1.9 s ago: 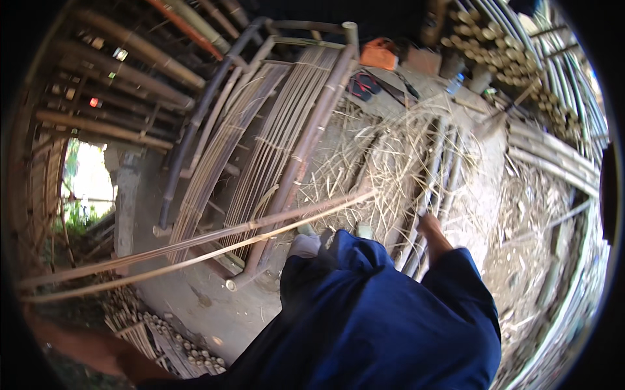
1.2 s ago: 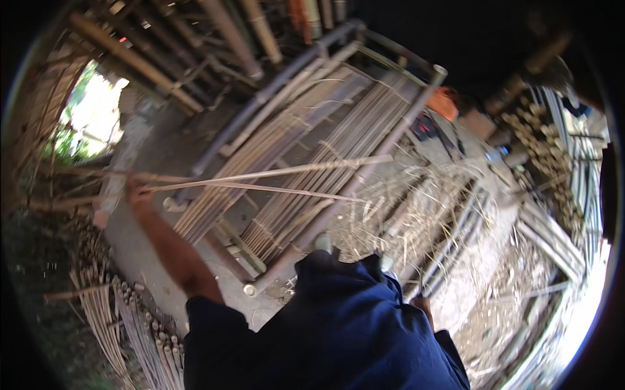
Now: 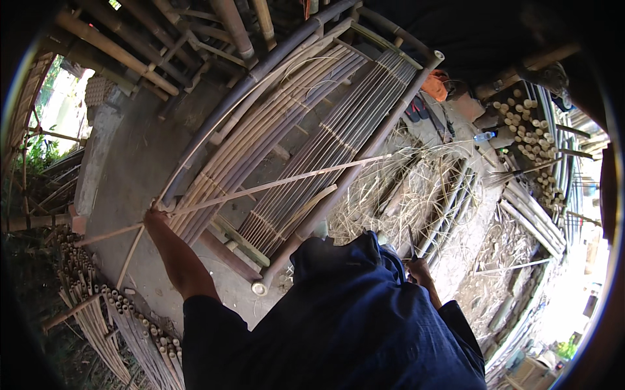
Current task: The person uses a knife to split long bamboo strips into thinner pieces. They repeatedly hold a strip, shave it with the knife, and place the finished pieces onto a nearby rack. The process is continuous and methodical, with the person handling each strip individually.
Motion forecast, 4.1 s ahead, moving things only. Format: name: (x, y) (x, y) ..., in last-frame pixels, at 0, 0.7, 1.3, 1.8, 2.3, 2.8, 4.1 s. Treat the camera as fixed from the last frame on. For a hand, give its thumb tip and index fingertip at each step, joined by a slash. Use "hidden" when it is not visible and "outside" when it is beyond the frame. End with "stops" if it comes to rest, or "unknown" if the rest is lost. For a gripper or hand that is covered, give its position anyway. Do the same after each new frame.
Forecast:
large knife: (411, 246) (426, 208) (456, 206) (484, 203) (435, 212) (482, 177) (544, 187)
long bamboo strip: (239, 194) (315, 173) (437, 207) (453, 192) (451, 206) (444, 231) (445, 221)
long bamboo strip: (200, 144) (253, 144) hidden hidden hidden hidden hidden
left hand: (145, 204)/(152, 201) (191, 208)/(202, 200) (310, 166)/(300, 161) (440, 214)/(435, 212) (457, 225)/(447, 202) (422, 269)/(432, 241) (338, 311)/(335, 300)
right hand: (408, 261)/(409, 269) (413, 209)/(408, 219) (443, 202)/(438, 203) (476, 224)/(477, 222) (442, 235)/(441, 232) (477, 198)/(469, 205) (542, 194)/(528, 202)

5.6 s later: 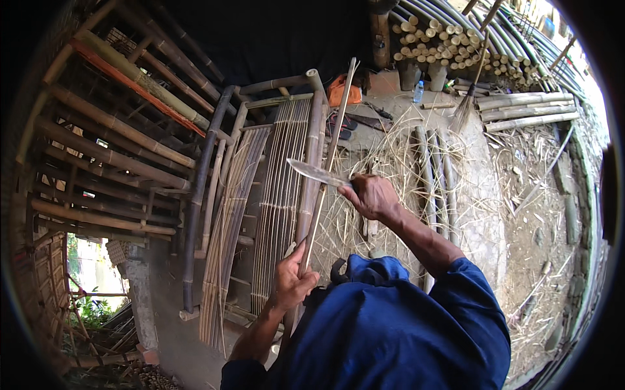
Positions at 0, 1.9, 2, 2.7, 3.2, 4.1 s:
large knife: (322, 175) (343, 128) (351, 113) (337, 145) (334, 137) (440, 94)
long bamboo strip: (317, 210) (316, 210) (315, 209) (310, 195) (318, 204) (321, 209)
left hand: (316, 276)/(307, 241) (303, 292)/(307, 267) (296, 301)/(299, 278) (315, 240)/(312, 226) (325, 245)/(310, 218) (286, 311)/(295, 303)
right hand: (347, 178)/(363, 182) (357, 140)/(375, 142) (367, 124)/(384, 130) (355, 160)/(368, 167) (344, 156)/(355, 167) (435, 73)/(436, 99)

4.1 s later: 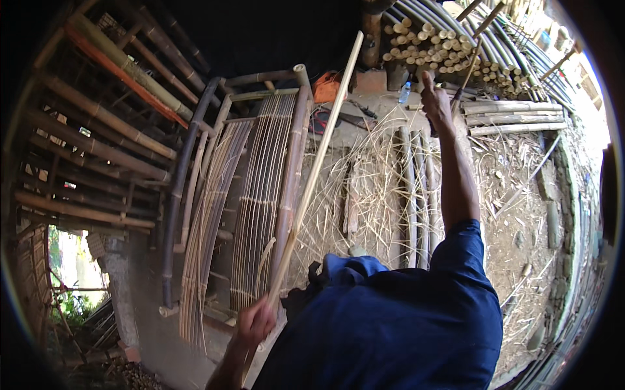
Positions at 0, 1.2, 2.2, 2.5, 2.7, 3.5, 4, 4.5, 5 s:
large knife: (430, 96) (340, 125) (392, 135) (383, 165) (377, 207) (374, 203) (399, 195) (351, 199) (383, 149)
long bamboo strip: (304, 205) (300, 214) (311, 240) (324, 243) (323, 262) (330, 262) (293, 228) (113, 219) (313, 196)
left hand: (267, 307)/(276, 299) (276, 304)/(280, 282) (264, 312)/(257, 297) (303, 269)/(300, 266) (305, 284)/(301, 290) (296, 300)/(297, 306) (252, 275)/(254, 281) unknown
right hand: (426, 75)/(424, 100) (354, 137)/(371, 145) (379, 145)/(377, 153) (370, 177)/(370, 188) (376, 214)/(381, 215) (388, 209)/(396, 212) (396, 202)/(401, 209) (351, 222)/(356, 228) (356, 154)/(351, 156)

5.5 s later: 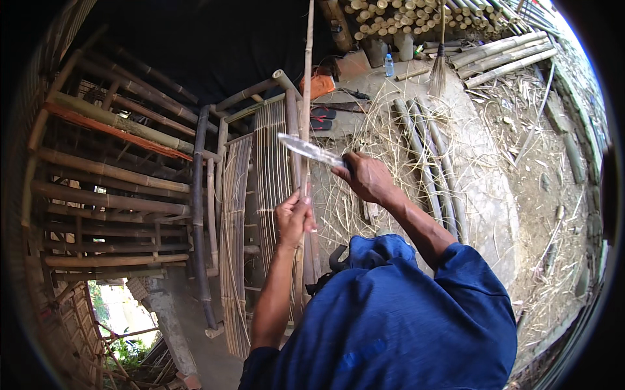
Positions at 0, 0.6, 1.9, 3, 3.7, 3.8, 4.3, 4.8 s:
large knife: (314, 152) (297, 147) outside (309, 171) (321, 118) (295, 137) (338, 95) (405, 61)
long bamboo strip: (305, 171) (292, 181) (332, 167) (305, 196) (317, 160) (307, 157) (319, 183) (324, 189)
left hand: (309, 199)/(310, 187) (307, 224)/(299, 210) (292, 315)/(289, 311) (315, 269)/(304, 244) (318, 195)/(319, 179) (311, 190)/(314, 178) (309, 247)/(310, 234) (291, 296)/(295, 285)
right hand: (332, 170)/(346, 166) (315, 158)/(335, 162) (428, 11)/(439, 31) (335, 163)/(349, 165) (314, 140)/(322, 151) (313, 156)/(330, 152) (356, 111)/(371, 121) (404, 65)/(408, 90)

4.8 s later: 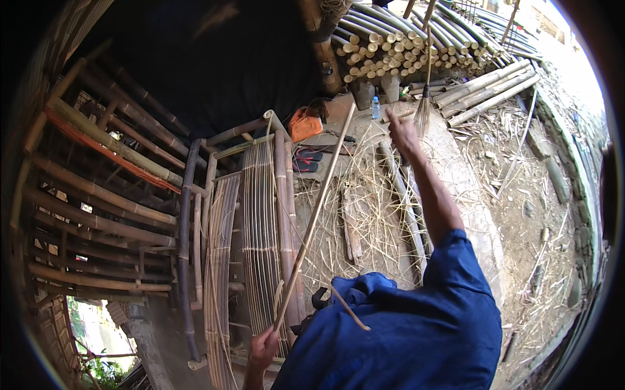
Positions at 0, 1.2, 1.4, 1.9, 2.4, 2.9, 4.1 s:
large knife: (388, 109) (291, 239) (288, 212) (313, 139) (292, 220) (337, 121) (300, 144)
long bamboo strip: (310, 234) (300, 225) (291, 215) (311, 215) (291, 216) (312, 216) (289, 230)
left hand: (278, 333)/(282, 323) (305, 264)/(305, 255) (298, 276)/(299, 262) (297, 302)/(303, 292) (299, 274)/(287, 252) (290, 348)/(285, 329) (289, 301)/(291, 284)
right hand: (387, 114)/(391, 137) (309, 247)/(325, 238) (308, 215)/(326, 212) (327, 154)/(342, 168) (310, 225)/(327, 219) (337, 130)/(336, 150) (319, 154)/(334, 151)

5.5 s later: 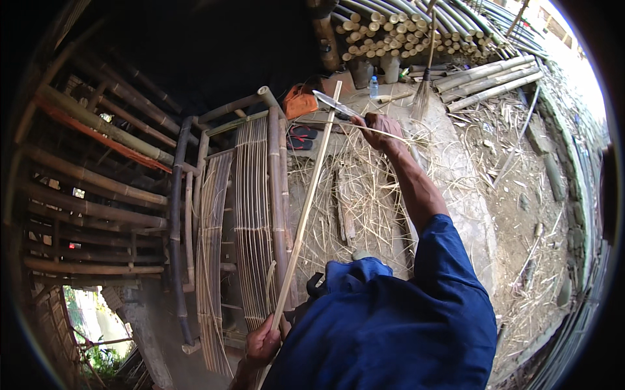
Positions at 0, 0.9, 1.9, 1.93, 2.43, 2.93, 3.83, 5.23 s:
large knife: (339, 107) (349, 211) (240, 196) (238, 192) (236, 174) (231, 161) (258, 174) (248, 258)
long bamboo strip: (301, 229) (178, 290) (229, 255) (230, 253) (226, 221) (220, 216) (216, 234) (224, 298)
left hand: (276, 331)/(275, 312) (142, 294)/(141, 289) (211, 306)/(206, 305) (214, 309)/(209, 309) (220, 273)/(225, 283) (209, 263)/(213, 273) (219, 260)/(221, 272) (242, 311)/(236, 321)
right hand: (352, 118)/(368, 129) (350, 228)/(358, 234) (235, 201)/(237, 205) (235, 198)/(236, 202) (232, 182)/(238, 185) (228, 170)/(231, 172) (254, 182)/(258, 188) (241, 245)/(239, 248)

